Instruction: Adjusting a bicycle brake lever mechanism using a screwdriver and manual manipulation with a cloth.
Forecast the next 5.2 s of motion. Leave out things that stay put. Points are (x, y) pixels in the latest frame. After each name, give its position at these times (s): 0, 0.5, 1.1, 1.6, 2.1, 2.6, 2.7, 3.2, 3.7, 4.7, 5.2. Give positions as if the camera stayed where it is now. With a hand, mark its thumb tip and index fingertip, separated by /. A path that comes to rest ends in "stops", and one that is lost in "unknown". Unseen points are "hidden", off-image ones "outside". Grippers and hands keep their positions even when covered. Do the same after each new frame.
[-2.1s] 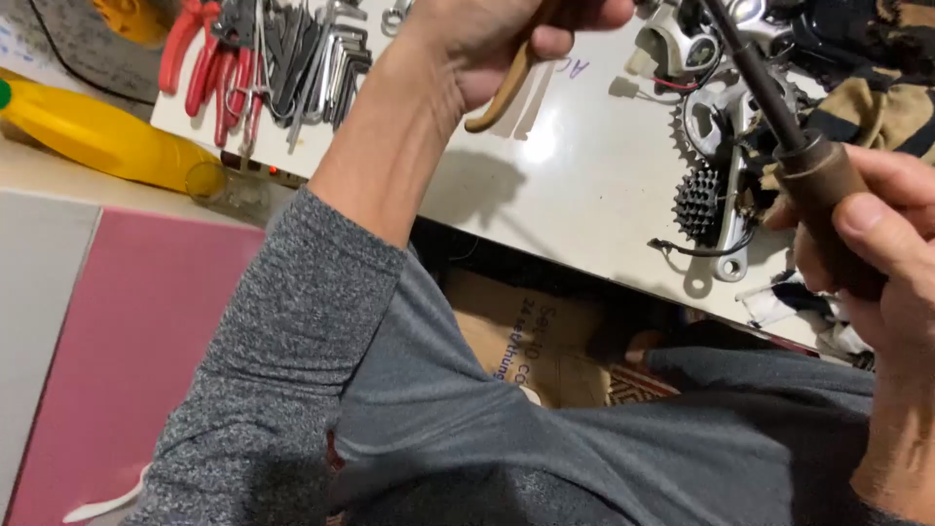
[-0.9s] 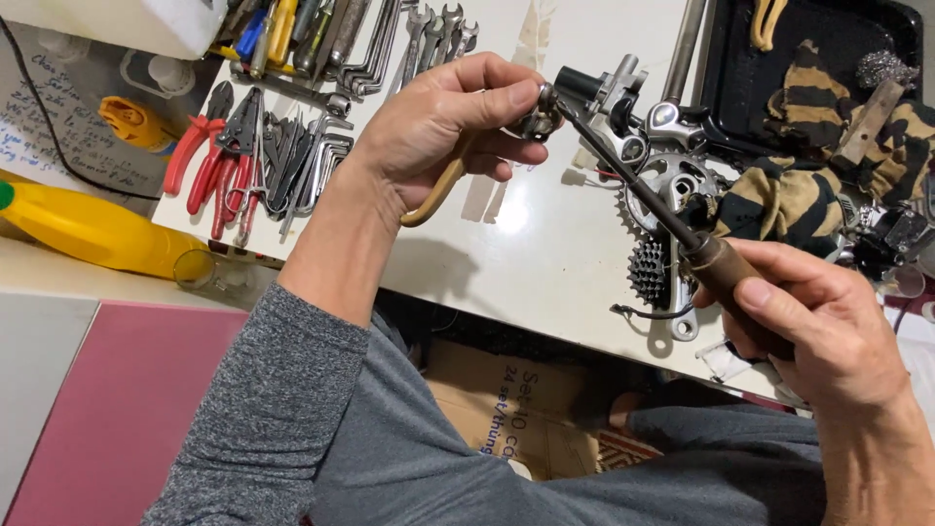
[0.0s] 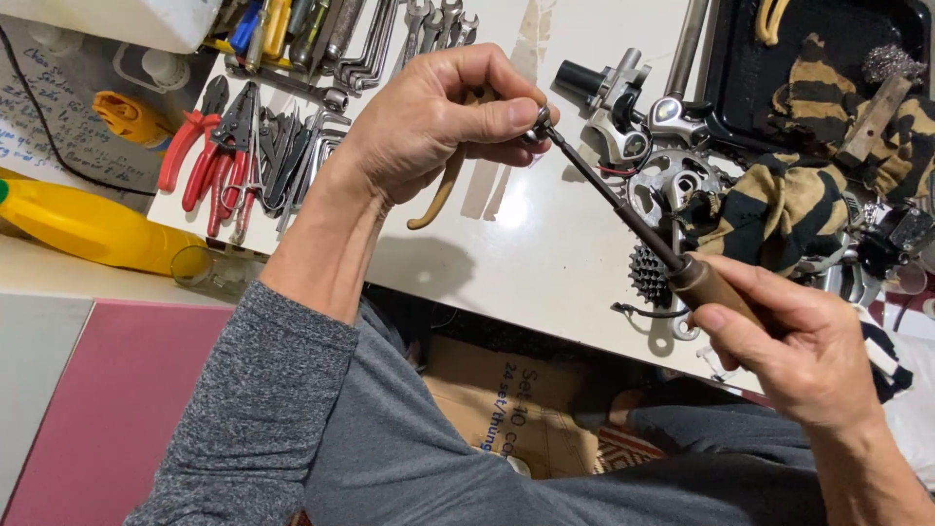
wooden-handled screwdriver: (682, 272) (672, 272) (691, 250) (678, 246) (671, 251) (664, 250) (666, 246) (669, 244) (656, 248) (669, 249) (679, 246)
tan bicycle brake lever: (459, 152) (473, 152) (473, 148) (471, 142) (472, 142) (477, 150) (475, 148) (480, 145) (483, 144) (497, 144) (490, 151)
small curved metal clamp with screw: (542, 118) (550, 106) (552, 100) (542, 94) (547, 93) (534, 93) (533, 88) (536, 93) (537, 91) (548, 96) (544, 89)
left hand: (535, 119)/(533, 112) (544, 105)/(537, 102) (545, 97)/(542, 93) (532, 93)/(532, 87) (541, 88)/(536, 89) (562, 113)/(534, 87) (561, 105)/(533, 81) (556, 116)/(532, 90) (561, 113)/(536, 87) (547, 81)/(545, 84) (551, 107)/(543, 89)
right hand: (703, 318)/(698, 261) (700, 313)/(673, 258) (687, 295)/(731, 229) (711, 300)/(706, 246) (704, 303)/(683, 243) (684, 309)/(699, 245) (724, 298)/(703, 243) (679, 294)/(701, 247) (696, 295)/(669, 246) (703, 300)/(690, 250) (730, 295)/(721, 244)

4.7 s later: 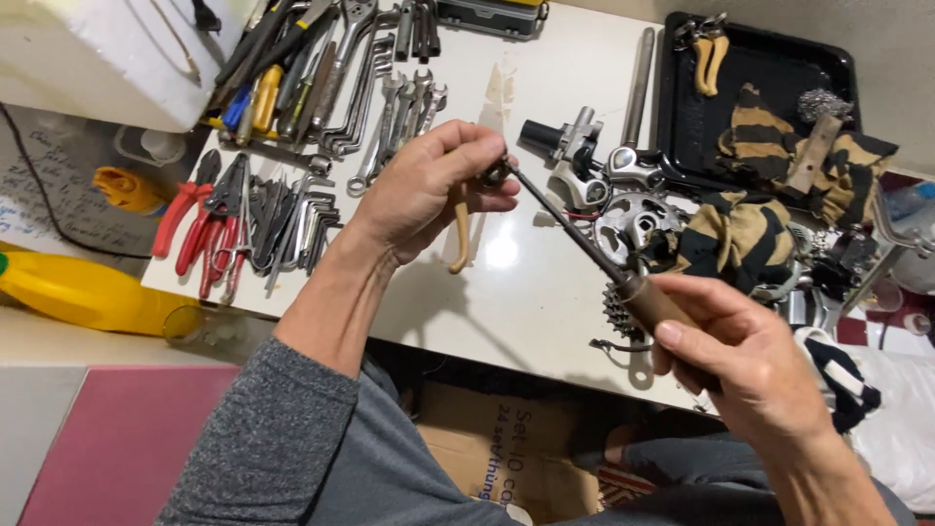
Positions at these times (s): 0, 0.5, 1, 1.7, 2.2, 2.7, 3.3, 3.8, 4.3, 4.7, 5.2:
wooden-handled screwdriver: (628, 285) (638, 281) (617, 285) (604, 302) (603, 303) (613, 288) (612, 291) (608, 299) (613, 297) (619, 291) (627, 301)
left hand: (498, 147)/(499, 149) (503, 169)/(496, 153) (484, 152)/(495, 149) (481, 150)/(493, 152) (482, 150)/(494, 152) (484, 145)/(491, 146) (484, 149)/(490, 152) (484, 150)/(493, 152) (481, 143)/(489, 150) (483, 140)/(489, 157) (492, 153)/(506, 159)
right hand: (662, 331)/(648, 284) (687, 325)/(675, 277) (659, 325)/(642, 285) (656, 319)/(614, 302) (648, 331)/(609, 303) (667, 337)/(641, 279) (654, 322)/(626, 287) (649, 326)/(611, 304) (662, 327)/(625, 292) (642, 348)/(634, 298) (660, 327)/(627, 325)

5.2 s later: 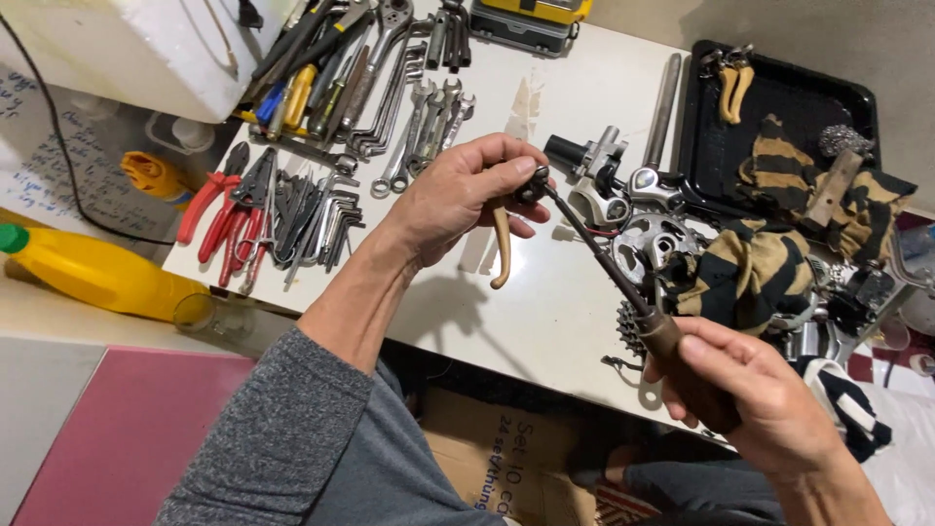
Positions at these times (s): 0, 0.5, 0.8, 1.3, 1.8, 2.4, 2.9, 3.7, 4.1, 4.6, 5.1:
wooden-handled screwdriver: (650, 320) (646, 318) (645, 318) (637, 323) (657, 306) (641, 312) (647, 312) (651, 308) (652, 301) (654, 311) (659, 303)
small curved metal clamp with screw: (541, 177) (540, 175) (534, 172) (530, 176) (529, 164) (533, 168) stops
left hand: (533, 165)/(544, 172) (530, 159)/(549, 158) (525, 157)/(543, 161) (529, 155)/(534, 168) (519, 144)/(534, 155) (526, 150)/(537, 156) (518, 146)/(533, 147) (527, 148)/(537, 151) stops
right hand: (683, 348)/(648, 343) (656, 370)/(650, 333) (687, 351)/(650, 335) (655, 366)/(640, 330) (690, 365)/(679, 304) (665, 363)/(644, 328) (688, 344)/(648, 349) (690, 340)/(642, 340) (650, 355)/(664, 299) (694, 371)/(675, 312) (712, 320)/(666, 318)

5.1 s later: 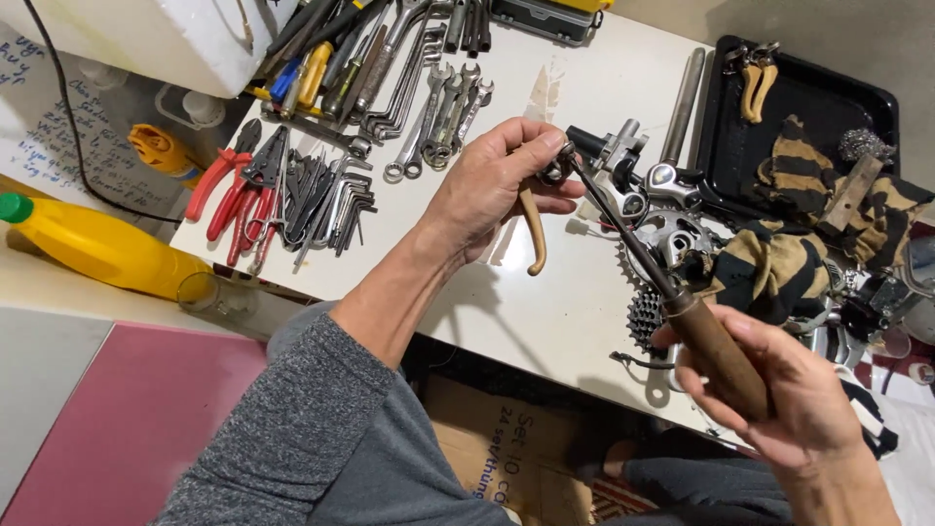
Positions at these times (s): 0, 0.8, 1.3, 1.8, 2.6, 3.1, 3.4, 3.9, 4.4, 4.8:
wooden-handled screwdriver: (678, 301) (671, 302) (666, 308) (660, 323) (661, 322) (662, 336) (660, 335) (657, 333) (661, 330) (670, 334)
tan bicycle brake lever: (529, 203) (528, 207) (531, 207) (531, 214) (532, 216) (539, 226) (539, 226) (539, 228) (538, 233) (539, 237)
small curved metal clamp with screw: (565, 152) (563, 157) (567, 156) (570, 162) (570, 170) (579, 181) (576, 182) (578, 184) (576, 195) (581, 201)
left hand: (558, 137)/(563, 145) (557, 142)/(563, 151) (560, 137)/(566, 148) (563, 144)/(568, 158) (565, 149)/(569, 162) (573, 162)/(575, 177) (572, 163)/(575, 178) (574, 166)/(574, 180) (576, 174)/(574, 187) (578, 182)/(574, 193)
right hand: (733, 321)/(685, 317) (707, 340)/(677, 314) (711, 329)/(666, 332) (677, 357)/(661, 344) (695, 336)/(656, 335) (656, 374)/(665, 359) (669, 355)/(657, 356) (666, 356)/(648, 313) (656, 343)/(649, 307) (643, 348)/(650, 322)

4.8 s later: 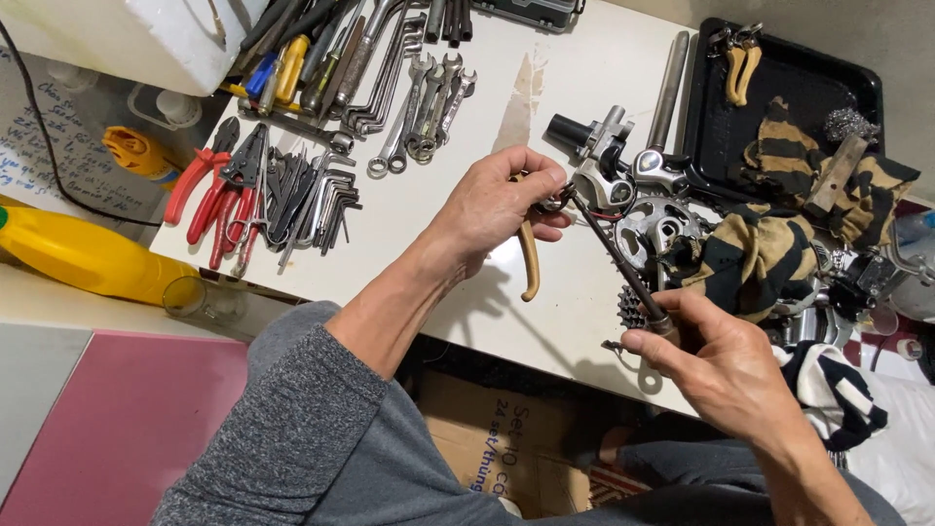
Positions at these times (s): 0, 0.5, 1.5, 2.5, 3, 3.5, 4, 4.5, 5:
tan bicycle brake lever: (524, 229) (525, 233) (532, 247) (542, 252) (541, 255) (542, 256) (543, 253) (542, 256) (548, 263)
small curved metal clamp with screw: (565, 191) (568, 196) (578, 211) (584, 215) (584, 220) (585, 220) (584, 217) (583, 218) (593, 223)
left hand: (561, 172)/(558, 183) (564, 177)/(561, 186) (577, 190)/(573, 201) (581, 197)/(579, 205) (589, 200)/(581, 210) (588, 197)/(585, 207) (580, 200)/(583, 203) (583, 202)/(583, 208) (596, 207)/(587, 217)
right hand: (633, 337)/(639, 311) (627, 340)/(643, 297) (653, 315)/(646, 305) (639, 309)/(641, 309) (647, 294)/(631, 298) (636, 302)/(631, 288) (641, 292)/(623, 300) (631, 298)/(630, 287) (632, 289)/(631, 286)

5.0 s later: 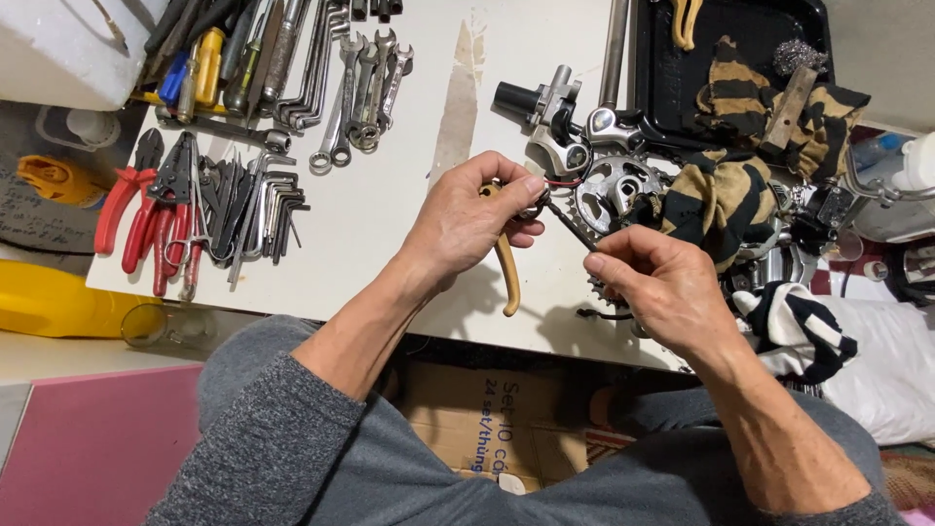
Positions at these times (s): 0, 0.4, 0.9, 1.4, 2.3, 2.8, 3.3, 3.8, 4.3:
wooden-handled screwdriver: (625, 286) (619, 289) (626, 291) (627, 291) (622, 290) (593, 297) (582, 308) (592, 315) (585, 316)
tan bicycle brake lever: (501, 244) (497, 245) (507, 245) (509, 245) (510, 242) (495, 238) (495, 248) (495, 248) (475, 242)
small curved metal clamp with screw: (542, 196) (538, 195) (543, 194) (543, 197) (536, 197) (509, 206) (506, 225) (511, 234) (510, 240)
left hand: (541, 179)/(536, 189) (538, 167)/(535, 179) (535, 175)/(540, 182) (544, 176)/(538, 178) (534, 162)/(531, 181) (501, 173)/(500, 193) (497, 197)/(495, 212) (497, 199)/(494, 210) (484, 190)/(484, 202)
right hand: (591, 258)/(591, 255) (578, 268)/(587, 258) (584, 268)/(589, 262) (583, 267)/(589, 262) (577, 267)/(584, 259) (546, 268)/(554, 268) (541, 276)/(546, 281) (550, 278)/(551, 264) (554, 283)/(543, 275)

